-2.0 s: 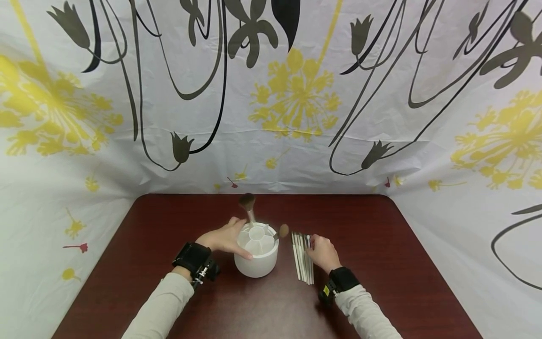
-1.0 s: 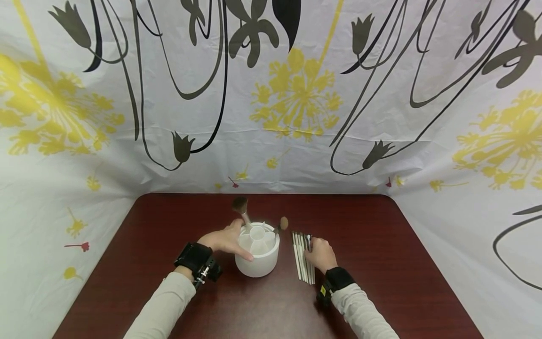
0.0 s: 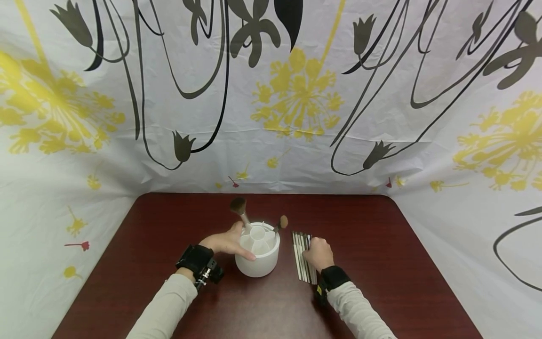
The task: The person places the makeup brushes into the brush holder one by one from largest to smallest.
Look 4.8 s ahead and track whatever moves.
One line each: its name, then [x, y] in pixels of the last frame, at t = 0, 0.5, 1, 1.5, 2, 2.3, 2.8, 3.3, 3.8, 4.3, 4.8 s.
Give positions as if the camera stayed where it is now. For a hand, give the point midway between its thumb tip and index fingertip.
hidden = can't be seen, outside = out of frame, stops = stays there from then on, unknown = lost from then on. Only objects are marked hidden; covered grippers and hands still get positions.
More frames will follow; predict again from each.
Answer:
makeup brush with wide dark bristles: [309, 256] [309, 256] [308, 256] [309, 255] [309, 254] [310, 253] [309, 253] [308, 249] [306, 244] [303, 240] [298, 236]
right hand: [314, 254] [313, 254] [312, 253] [312, 254] [313, 251] [312, 251] [313, 251] [312, 246] [310, 241] [307, 236] [303, 233]

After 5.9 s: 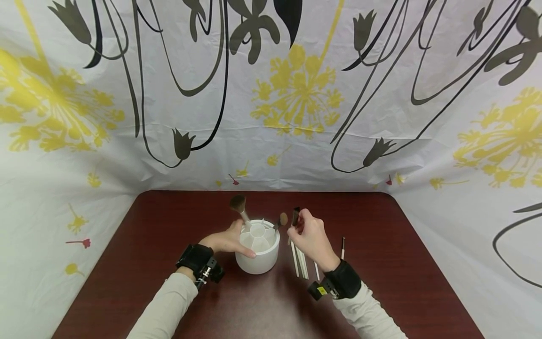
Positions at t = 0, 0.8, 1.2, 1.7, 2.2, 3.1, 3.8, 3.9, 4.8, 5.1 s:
makeup brush with wide dark bristles: [292, 229] [286, 226] [282, 225] [282, 226] [282, 228] [280, 229] [275, 223] stops
right hand: [298, 227] [292, 225] [289, 227] [288, 228] [286, 231] [284, 234] [297, 231] [300, 230] [310, 245] [301, 249]

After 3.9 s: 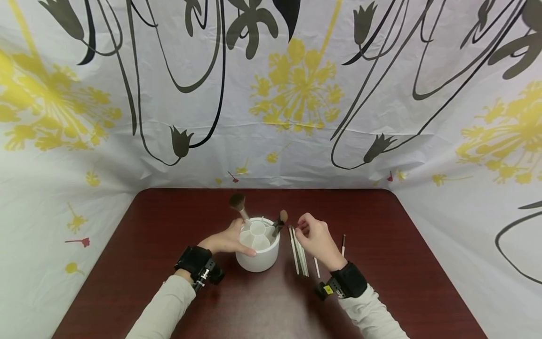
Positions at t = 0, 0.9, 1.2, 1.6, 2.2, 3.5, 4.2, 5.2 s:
slim white brush with small dark bristles: [294, 250] [294, 250] [294, 250] [294, 250] [294, 248] [296, 244] [297, 240] [293, 229]
right hand: [300, 229] [310, 243] [301, 247] [299, 251] [299, 253] [304, 251] [305, 246] [299, 234]

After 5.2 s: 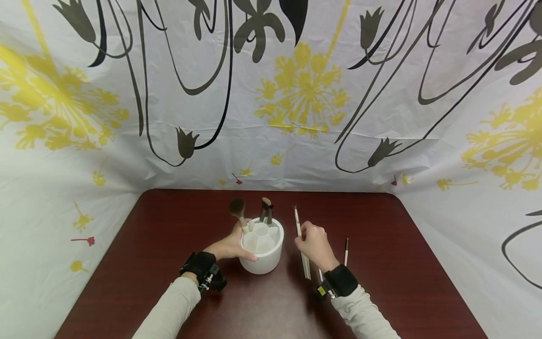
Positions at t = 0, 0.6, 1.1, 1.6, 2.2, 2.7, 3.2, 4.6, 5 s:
slim white brush with small dark bristles: [299, 232] [297, 227] [295, 224] [296, 220] [294, 219] [292, 219] [293, 220] [287, 228] [287, 228]
right hand: [303, 237] [300, 232] [299, 229] [299, 227] [295, 223] [294, 224] [292, 225] [288, 232] [288, 232]

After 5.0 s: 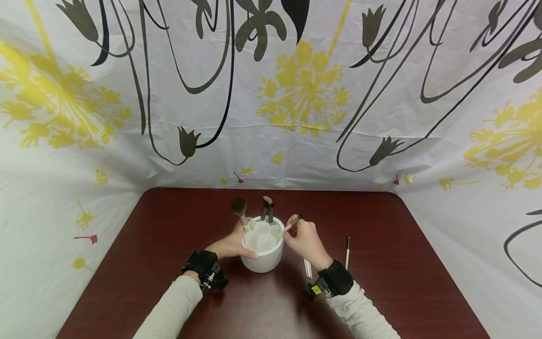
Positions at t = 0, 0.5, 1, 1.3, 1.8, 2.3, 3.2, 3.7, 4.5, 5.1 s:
slim white brush with small dark bristles: [288, 227] [277, 239] stops
right hand: [289, 231] [291, 232] [301, 235] [308, 238] [315, 240] [314, 247] [313, 254] stops

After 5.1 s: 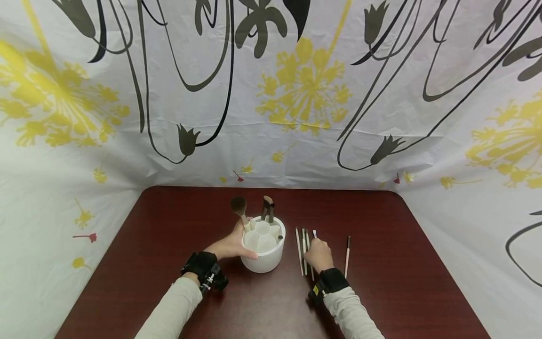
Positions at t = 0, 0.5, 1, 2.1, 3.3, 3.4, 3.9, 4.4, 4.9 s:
slim white brush with brown bristles: [310, 254] [311, 252] [312, 249] [304, 228] [303, 218] [303, 219] [299, 223] [295, 225] [292, 226]
right hand: [312, 256] [313, 254] [317, 251] [309, 234] [303, 222] [302, 222] [300, 226] [295, 228] [293, 230]

